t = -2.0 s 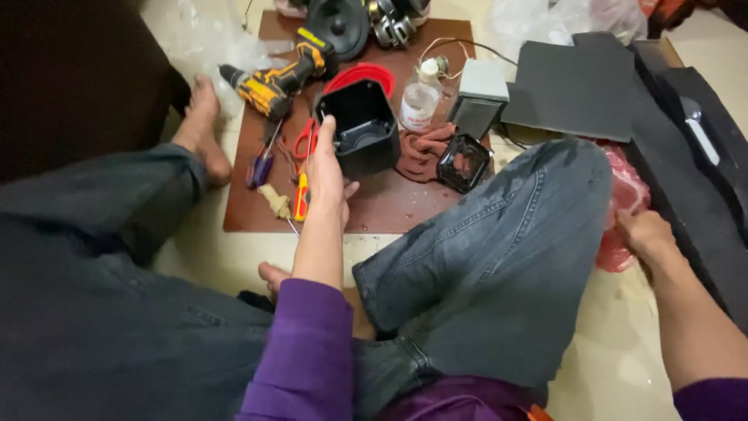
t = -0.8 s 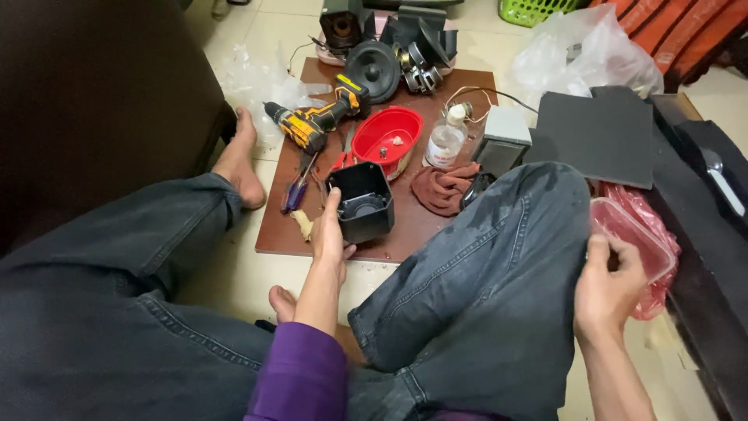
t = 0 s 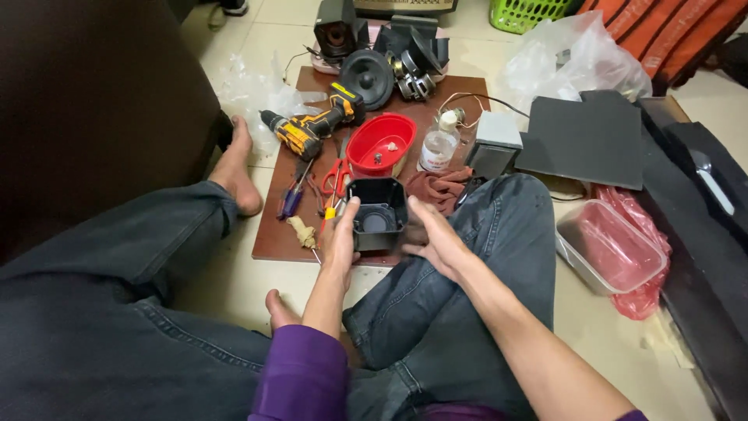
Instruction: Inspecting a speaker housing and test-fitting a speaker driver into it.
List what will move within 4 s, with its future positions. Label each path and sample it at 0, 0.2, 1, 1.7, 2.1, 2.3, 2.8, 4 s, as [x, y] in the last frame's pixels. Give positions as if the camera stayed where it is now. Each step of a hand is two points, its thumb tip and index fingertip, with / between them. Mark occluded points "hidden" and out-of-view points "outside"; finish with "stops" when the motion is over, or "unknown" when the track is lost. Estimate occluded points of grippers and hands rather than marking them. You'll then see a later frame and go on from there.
black speaker housing: [376, 215] [382, 218] [385, 219] [380, 224] [342, 235] [345, 235] [358, 229] [358, 223]
left hand: [362, 200]/[352, 220] [366, 203]/[354, 223] [363, 198]/[359, 212] [343, 212]/[345, 223] [310, 210]/[311, 230] [321, 207]/[315, 229] [332, 209]/[333, 224] [334, 210]/[340, 220]
right hand: [404, 193]/[410, 201] [398, 199]/[409, 205] [399, 231]/[404, 211] [395, 238]/[411, 205] [343, 252]/[379, 214] [345, 251]/[378, 216] [368, 241]/[380, 223] [382, 208]/[400, 206]

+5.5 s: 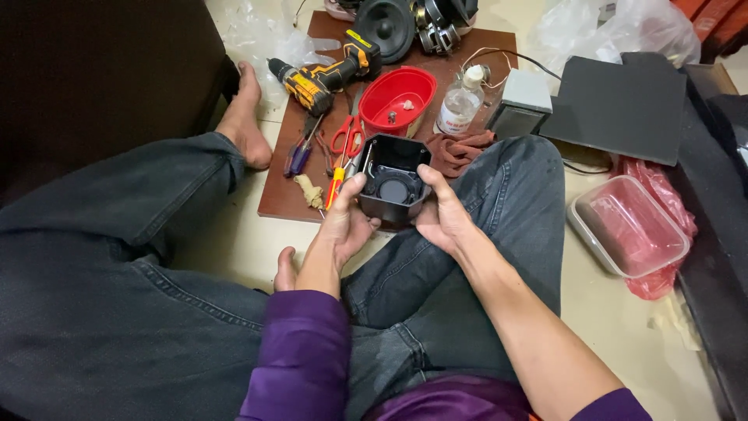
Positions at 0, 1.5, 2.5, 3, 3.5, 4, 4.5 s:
black speaker housing: [392, 179] [391, 196] [394, 198] [400, 196] stops
left hand: [364, 169]/[375, 178] [360, 167]/[373, 180] [384, 173]/[372, 189] [397, 183]/[374, 182] [397, 182]/[377, 186] [391, 180]/[373, 185] [386, 179]/[375, 186]
right hand: [419, 160]/[397, 172] [381, 186]/[414, 164] [387, 192]/[414, 165] [380, 209]/[374, 192] [373, 212]/[368, 191] [370, 208]/[367, 187] [363, 210]/[362, 192]

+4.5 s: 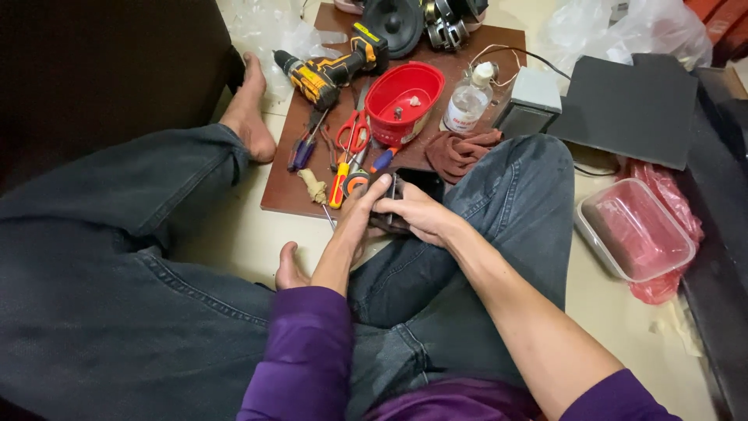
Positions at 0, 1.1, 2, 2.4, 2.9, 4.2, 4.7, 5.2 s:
black speaker housing: [409, 196] [405, 199] [403, 201] [400, 206] [392, 205] [390, 188] [393, 192] [400, 200]
small gray square panel: hidden [390, 186] [389, 186] [387, 205] [388, 197] hidden hidden hidden
left hand: [392, 176]/[379, 183] [388, 177]/[376, 188] [384, 180]/[371, 193] [387, 179]/[368, 197] [383, 177]/[363, 195] [369, 170]/[363, 191] [377, 171]/[360, 192] [392, 175]/[379, 195]
right hand: [367, 207]/[366, 189] [367, 202]/[368, 196] [365, 197]/[368, 195] [376, 188]/[382, 191] [390, 181]/[400, 201] [375, 195]/[382, 204] [374, 194]/[372, 206] [376, 193]/[370, 193]

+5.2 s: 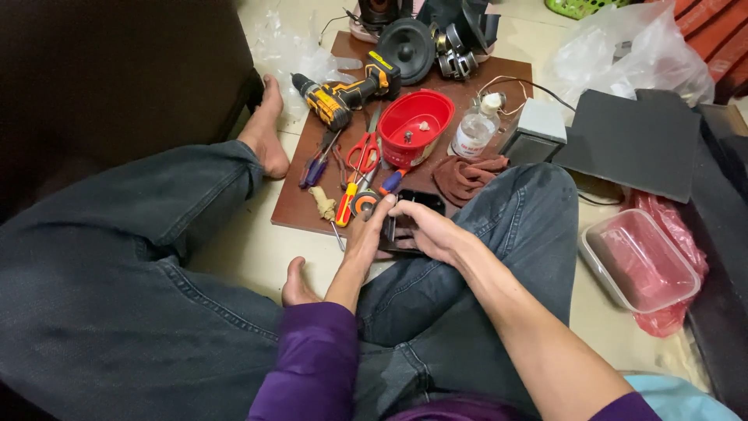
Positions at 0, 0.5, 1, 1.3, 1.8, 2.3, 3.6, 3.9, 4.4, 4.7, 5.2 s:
black speaker housing: [410, 220] [410, 220] [406, 225] [396, 223] [388, 212] [343, 185] [373, 185] [373, 185] [382, 189] [391, 192] [395, 198]
small gray square panel: hidden [396, 207] [401, 206] [412, 193] [433, 181] [436, 187] hidden hidden hidden hidden hidden
left hand: [404, 196]/[389, 214] [395, 197]/[385, 216] [394, 199]/[381, 217] [388, 193]/[379, 217] [368, 184]/[357, 210] [294, 170]/[317, 191] [331, 168]/[338, 172] [327, 163]/[333, 172] [350, 163]/[329, 174] [356, 163]/[364, 175] [366, 173]/[379, 182]
right hand: [386, 213]/[381, 211] [378, 211]/[385, 211] [371, 224]/[383, 215] [388, 207]/[398, 191] [422, 171]/[425, 169] [429, 177]/[436, 173] [404, 181]/[426, 185] [406, 198]/[416, 193] [440, 167]/[405, 186] [426, 175]/[403, 185] [421, 181]/[400, 189]

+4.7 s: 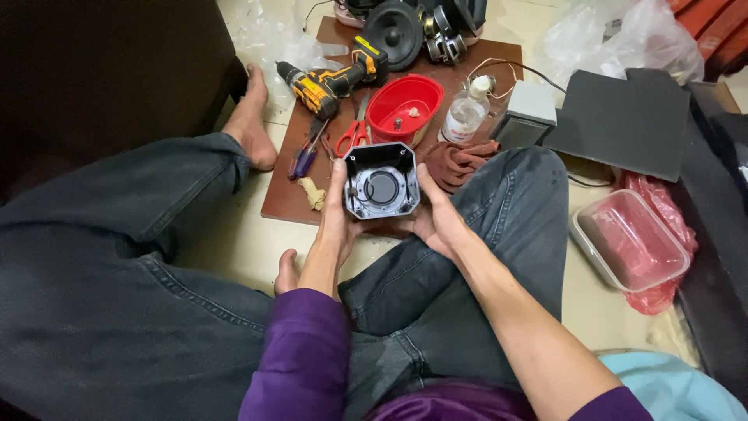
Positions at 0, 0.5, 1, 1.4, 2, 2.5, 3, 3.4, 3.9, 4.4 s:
black speaker housing: [381, 181] [386, 186] [389, 187] [390, 187] [385, 190] [391, 188] [392, 187] [398, 192] [379, 194] [392, 199]
left hand: [343, 152]/[353, 165] [354, 162]/[369, 171] [359, 162]/[372, 172] [365, 166]/[367, 175] [358, 164]/[376, 181] [378, 152]/[372, 165] [373, 151]/[376, 167] [380, 165]/[381, 176] [350, 153]/[363, 166] [370, 168]/[380, 178]
right hand: [416, 162]/[394, 174] [411, 169]/[391, 178] [414, 166]/[392, 175] [419, 157]/[394, 169] [409, 165]/[385, 173] [417, 176]/[406, 188] [423, 174]/[401, 180] [430, 160]/[398, 170] [410, 170]/[387, 170] [423, 174]/[391, 178]

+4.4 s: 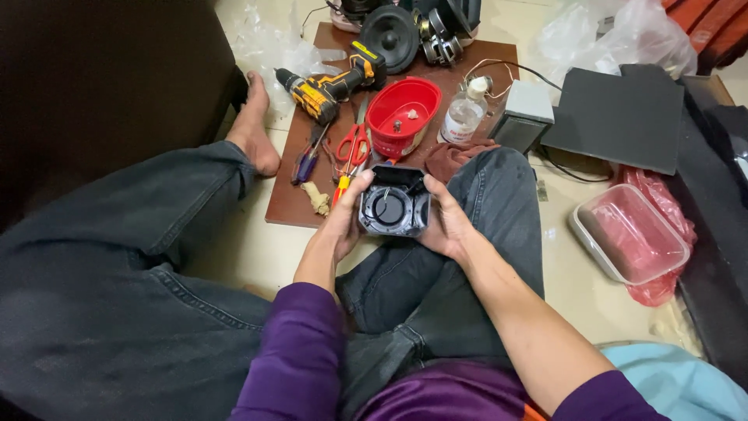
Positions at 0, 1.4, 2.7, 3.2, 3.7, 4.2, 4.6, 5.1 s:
black speaker housing: [394, 201] [373, 192] [372, 196] [377, 201] [380, 202] [379, 200] [370, 203] [365, 190]
left hand: [372, 172]/[382, 181] [343, 159]/[360, 172] [339, 174]/[353, 176] [347, 177]/[357, 176] [349, 174]/[364, 178] [344, 170]/[352, 170] [322, 160]/[351, 168] [312, 175]/[326, 193]
right hand: [424, 176]/[393, 180] [404, 169]/[379, 181] [394, 183]/[377, 189] [405, 174]/[379, 182] [406, 175]/[377, 183] [404, 173]/[376, 181] [399, 177]/[374, 185] [397, 184]/[386, 187]

